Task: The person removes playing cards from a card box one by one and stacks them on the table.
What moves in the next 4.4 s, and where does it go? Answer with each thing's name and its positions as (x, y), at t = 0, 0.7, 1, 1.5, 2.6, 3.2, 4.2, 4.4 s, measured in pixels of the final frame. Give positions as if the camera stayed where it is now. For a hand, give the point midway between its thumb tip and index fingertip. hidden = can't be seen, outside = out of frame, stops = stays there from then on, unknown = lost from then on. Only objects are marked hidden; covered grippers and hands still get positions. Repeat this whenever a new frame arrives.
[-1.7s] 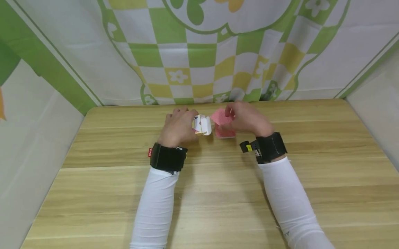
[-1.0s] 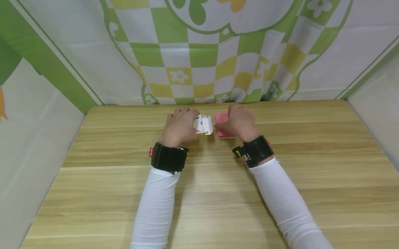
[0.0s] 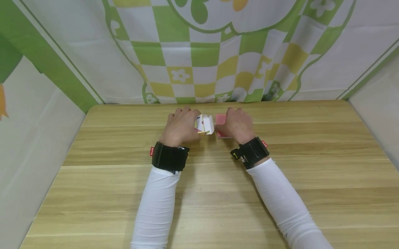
red-backed playing card: (221, 122) (221, 123) (225, 134) (225, 134) hidden hidden hidden hidden
red-backed playing card: hidden hidden hidden (207, 124) (218, 127) (220, 131) (226, 133) (228, 130)
left hand: (192, 129) (192, 130) (193, 129) (196, 128) (196, 128) (198, 130) stops
right hand: (216, 124) (215, 121) (204, 118) (204, 125) (217, 120) (216, 123) (224, 125) (227, 123)

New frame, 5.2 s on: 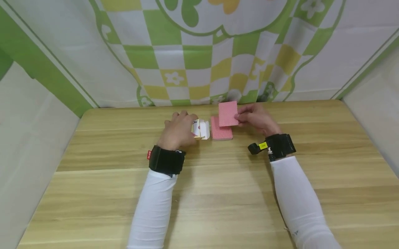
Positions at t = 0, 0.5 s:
red-backed playing card: (228, 113) (222, 123)
right hand: (230, 117) (223, 124)

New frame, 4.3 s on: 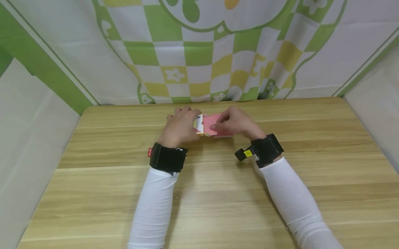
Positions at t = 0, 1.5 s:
red-backed playing card: (210, 125) (227, 120)
right hand: (210, 128) (229, 118)

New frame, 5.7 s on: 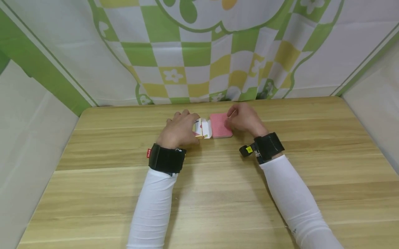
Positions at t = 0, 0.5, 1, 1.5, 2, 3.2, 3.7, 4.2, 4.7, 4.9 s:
red-backed playing card: hidden hidden (206, 125) (209, 125) (213, 127) (221, 120) (221, 123) stops
right hand: (220, 120) (202, 125) (202, 128) (211, 126) (206, 123) (219, 122) stops

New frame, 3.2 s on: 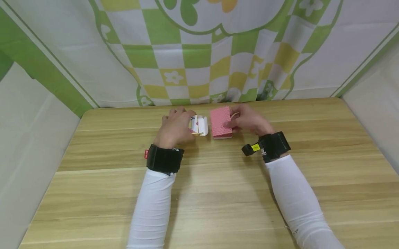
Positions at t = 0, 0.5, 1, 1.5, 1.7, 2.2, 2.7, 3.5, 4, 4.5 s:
red-backed playing card: (221, 121) (221, 124) (220, 125) (220, 126) (220, 126) (220, 131) (220, 131) (220, 131) hidden hidden
right hand: (220, 123) (221, 124) (222, 126) (221, 126) (221, 126) (219, 122) (201, 125) (205, 128) (210, 121) unknown

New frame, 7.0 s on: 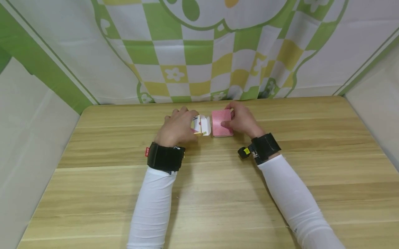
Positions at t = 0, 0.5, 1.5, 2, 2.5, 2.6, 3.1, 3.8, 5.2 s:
red-backed playing card: (221, 122) (221, 122) (222, 130) stops
red-backed playing card: hidden hidden hidden (206, 124) (209, 124) (210, 124) (214, 124) (221, 123) (224, 113)
right hand: (218, 117) (217, 117) (210, 118) (202, 127) (208, 126) (211, 125) (207, 126) (214, 126) (221, 111)

